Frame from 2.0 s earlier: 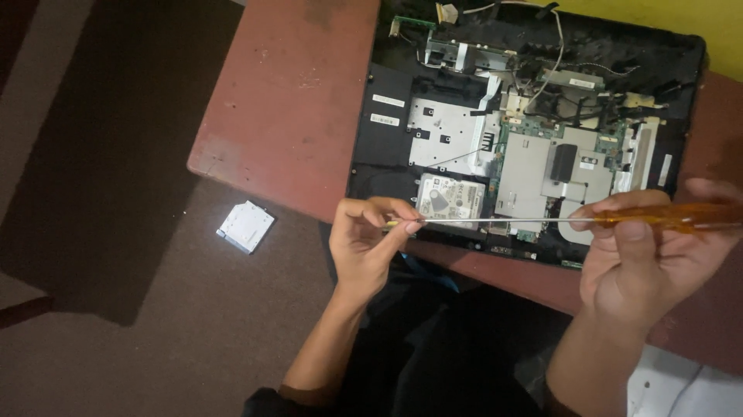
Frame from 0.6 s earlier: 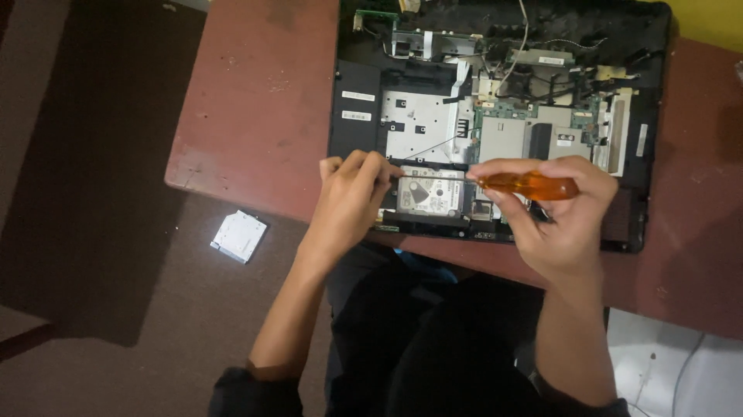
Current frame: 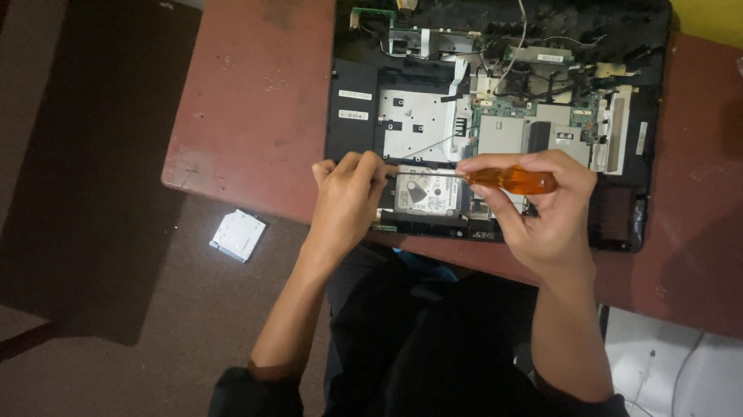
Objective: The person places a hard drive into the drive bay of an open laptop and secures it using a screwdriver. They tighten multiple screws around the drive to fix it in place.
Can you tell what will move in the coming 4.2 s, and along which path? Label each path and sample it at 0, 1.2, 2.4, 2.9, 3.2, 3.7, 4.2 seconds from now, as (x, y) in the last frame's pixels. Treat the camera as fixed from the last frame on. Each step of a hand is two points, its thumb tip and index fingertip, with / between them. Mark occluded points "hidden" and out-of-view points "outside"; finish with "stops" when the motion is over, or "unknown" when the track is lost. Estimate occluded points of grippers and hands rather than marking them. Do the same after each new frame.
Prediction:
orange-handled screwdriver: (481, 177) (475, 181) (462, 169) (448, 176) (469, 182) (487, 212) (457, 155)
left hand: (366, 177)/(374, 186) (376, 179)/(372, 185) (425, 224)/(406, 187) (445, 233)/(404, 188) (445, 236)/(403, 188) (443, 234)/(403, 190) (434, 224)/(404, 189)
right hand: (480, 184)/(519, 158) (474, 188)/(502, 160) (458, 180)/(482, 149) (445, 191)/(436, 167) (463, 191)/(473, 176) (494, 217)/(539, 227) (455, 161)/(487, 132)

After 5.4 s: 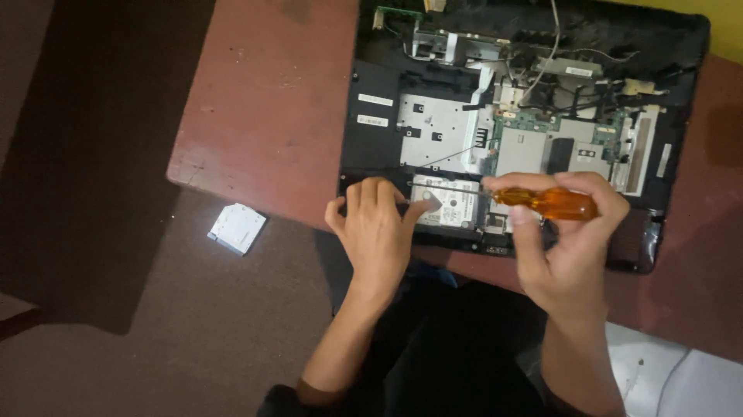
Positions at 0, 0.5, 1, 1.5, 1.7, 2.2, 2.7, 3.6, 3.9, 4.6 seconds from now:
orange-handled screwdriver: (507, 196) (503, 187) (491, 198) (500, 183) (494, 187) (476, 188) (487, 180) (491, 185) (484, 188) (505, 180)
left hand: (434, 199)/(395, 205) (428, 200)/(406, 197) (451, 227)/(422, 194) stops
right hand: (515, 206)/(559, 181) (518, 187)/(552, 161) (493, 205)/(539, 172) (503, 182)/(565, 158) (510, 187)/(549, 160) (483, 190)/(510, 156) (504, 178)/(533, 137) (494, 180)/(553, 153) (501, 192)/(539, 156) (511, 175)/(575, 157)

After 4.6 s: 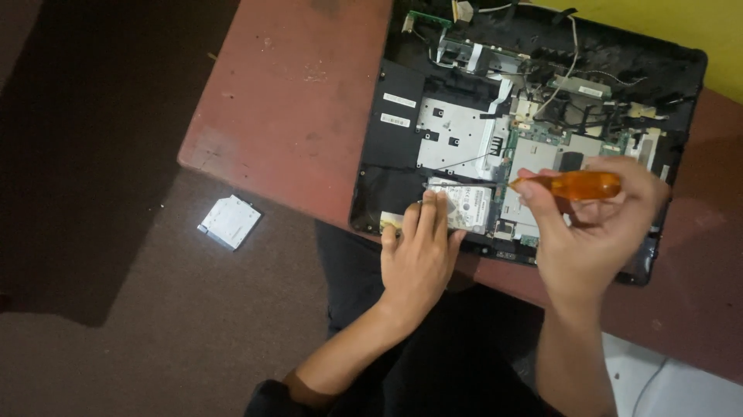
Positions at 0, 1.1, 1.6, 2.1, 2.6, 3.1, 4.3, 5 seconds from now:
orange-handled screwdriver: (524, 184) (531, 195) (524, 200) (516, 194) (523, 197) (520, 193) (532, 197) (533, 206)
right hand: (528, 180)/(595, 165) (539, 193)/(587, 184) (549, 207)/(587, 176) (518, 195)/(565, 170) (515, 191)/(585, 184) (548, 203)/(583, 168) (557, 195)/(589, 183) (560, 204)/(594, 237)

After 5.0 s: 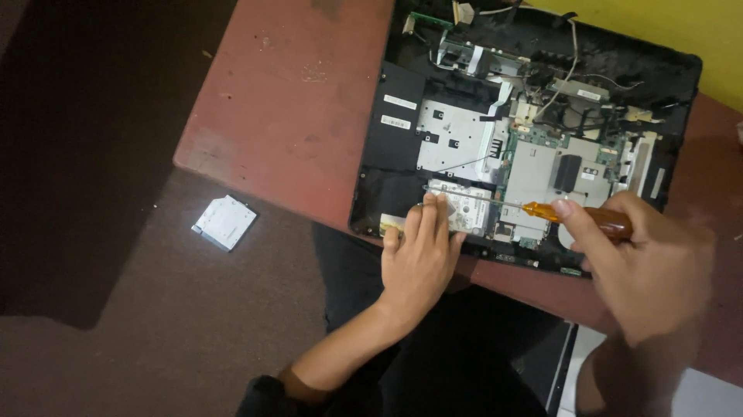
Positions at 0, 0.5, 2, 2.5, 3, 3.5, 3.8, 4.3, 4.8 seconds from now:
orange-handled screwdriver: (534, 208) (532, 209) (530, 201) (522, 195) (527, 198) (526, 201) (530, 209) (516, 201) (518, 206)
left hand: (462, 228)/(440, 195) (463, 228)/(439, 195) (477, 239)/(454, 203) (509, 263)/(491, 215) stops
right hand: (561, 206)/(595, 239) (550, 241)/(574, 208) (559, 221)/(563, 209) (530, 208)/(560, 199) (528, 201)/(566, 204) (545, 225)/(561, 206) (533, 247)/(551, 205) (523, 208)/(550, 212) (541, 225)/(544, 210)

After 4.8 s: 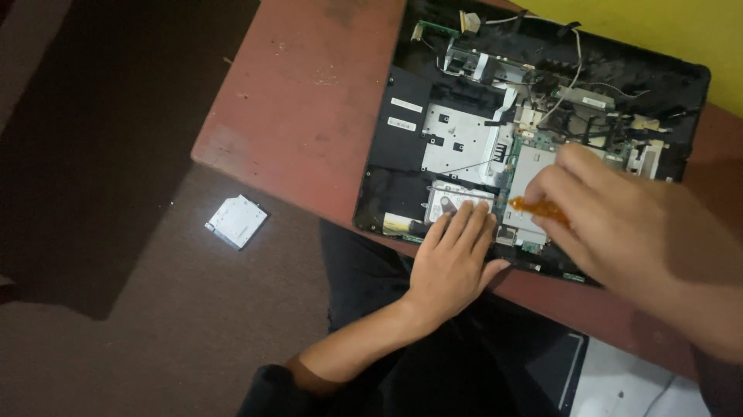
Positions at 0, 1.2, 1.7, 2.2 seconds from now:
orange-handled screwdriver: (520, 204) (532, 208) (562, 192) (354, 205)
left hand: (509, 262)/(492, 216) (509, 263)/(493, 217) (492, 273)/(488, 241) (284, 240)/(287, 242)
right hand: (543, 223)/(546, 208) (541, 198)/(566, 186) (562, 221)/(568, 193) (370, 235)/(370, 207)

